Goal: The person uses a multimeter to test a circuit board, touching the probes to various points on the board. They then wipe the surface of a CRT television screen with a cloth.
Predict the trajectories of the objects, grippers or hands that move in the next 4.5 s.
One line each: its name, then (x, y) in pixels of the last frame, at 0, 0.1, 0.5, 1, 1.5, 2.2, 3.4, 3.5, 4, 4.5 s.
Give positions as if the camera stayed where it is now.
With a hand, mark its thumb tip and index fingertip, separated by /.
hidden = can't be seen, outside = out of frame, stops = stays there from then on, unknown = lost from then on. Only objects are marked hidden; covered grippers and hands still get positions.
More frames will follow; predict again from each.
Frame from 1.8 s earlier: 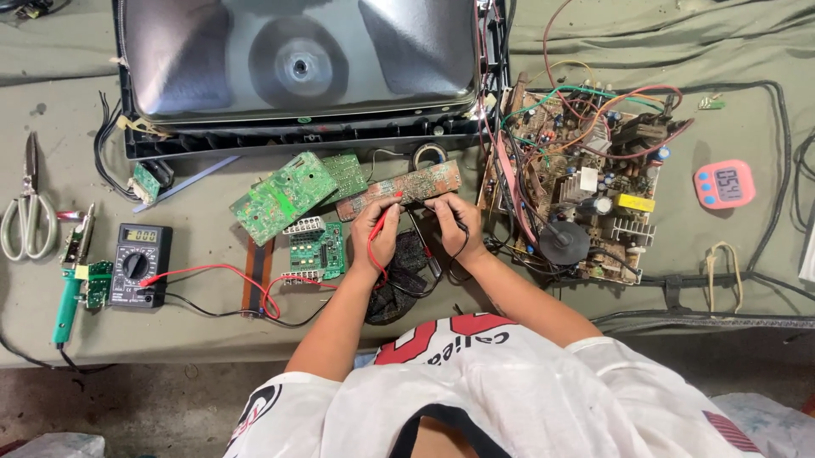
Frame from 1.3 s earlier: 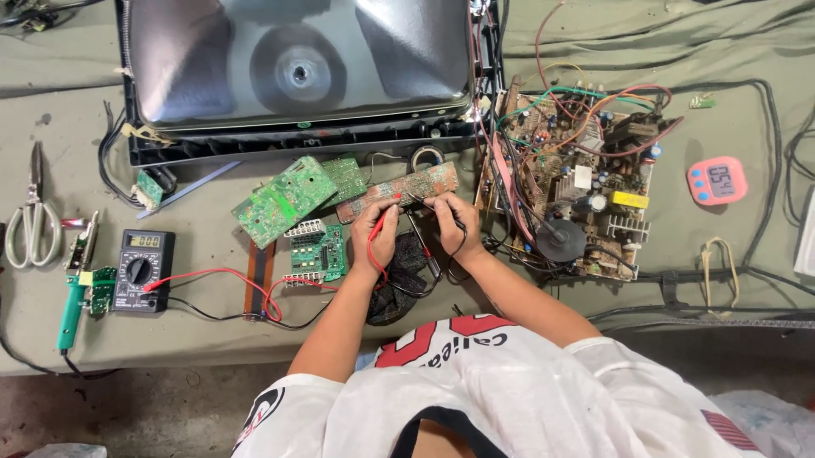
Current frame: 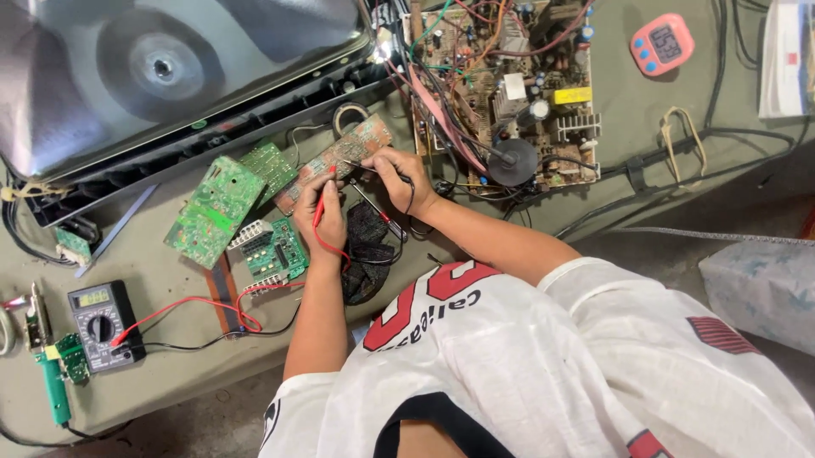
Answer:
red multimeter probe: (320, 207) (320, 205) (317, 205) (313, 204) (314, 204) (278, 223) (311, 216) stops
black multimeter probe: (399, 174) (397, 173) (393, 172) (378, 170) (375, 166) (372, 172) (344, 170) (347, 169) (279, 173) (279, 173)
black cloth: (365, 251) (365, 251) (365, 251) (365, 251) (365, 251) (365, 251) (355, 229) (354, 229) (349, 258) (358, 251)
left hand: (329, 180)/(335, 174) (329, 179)/(334, 172) (330, 180)/(333, 172) (330, 181)/(331, 172) (331, 182)/(331, 171) (279, 233)/(288, 203) (372, 250)/(379, 231) (373, 248)/(376, 238) (330, 240)/(329, 234) (337, 250)/(325, 233)
right hand: (376, 154)/(362, 164) (377, 156)/(362, 165) (380, 153)/(365, 162) (373, 155)/(366, 164) (369, 155)/(363, 155) (363, 162)/(359, 165) (350, 178)/(350, 164) (348, 174)/(350, 161) (340, 250)/(329, 216) (366, 234)/(361, 228)

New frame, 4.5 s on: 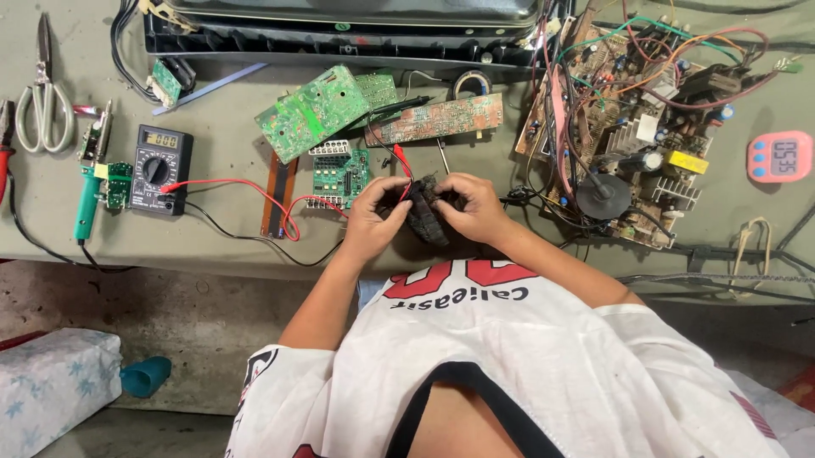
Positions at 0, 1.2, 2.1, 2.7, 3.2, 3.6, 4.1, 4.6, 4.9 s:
black cloth: (424, 211) (429, 184) (440, 197) (444, 163) (386, 41) outside outside outside outside
left hand: (409, 201)/(408, 181) (385, 188)/(381, 172) (434, 183)/(442, 169) (403, 156)/(403, 152) unknown
right hand: (436, 200)/(435, 193) (479, 174)/(477, 175) (454, 199)/(446, 182) (485, 144)/(481, 132) unknown

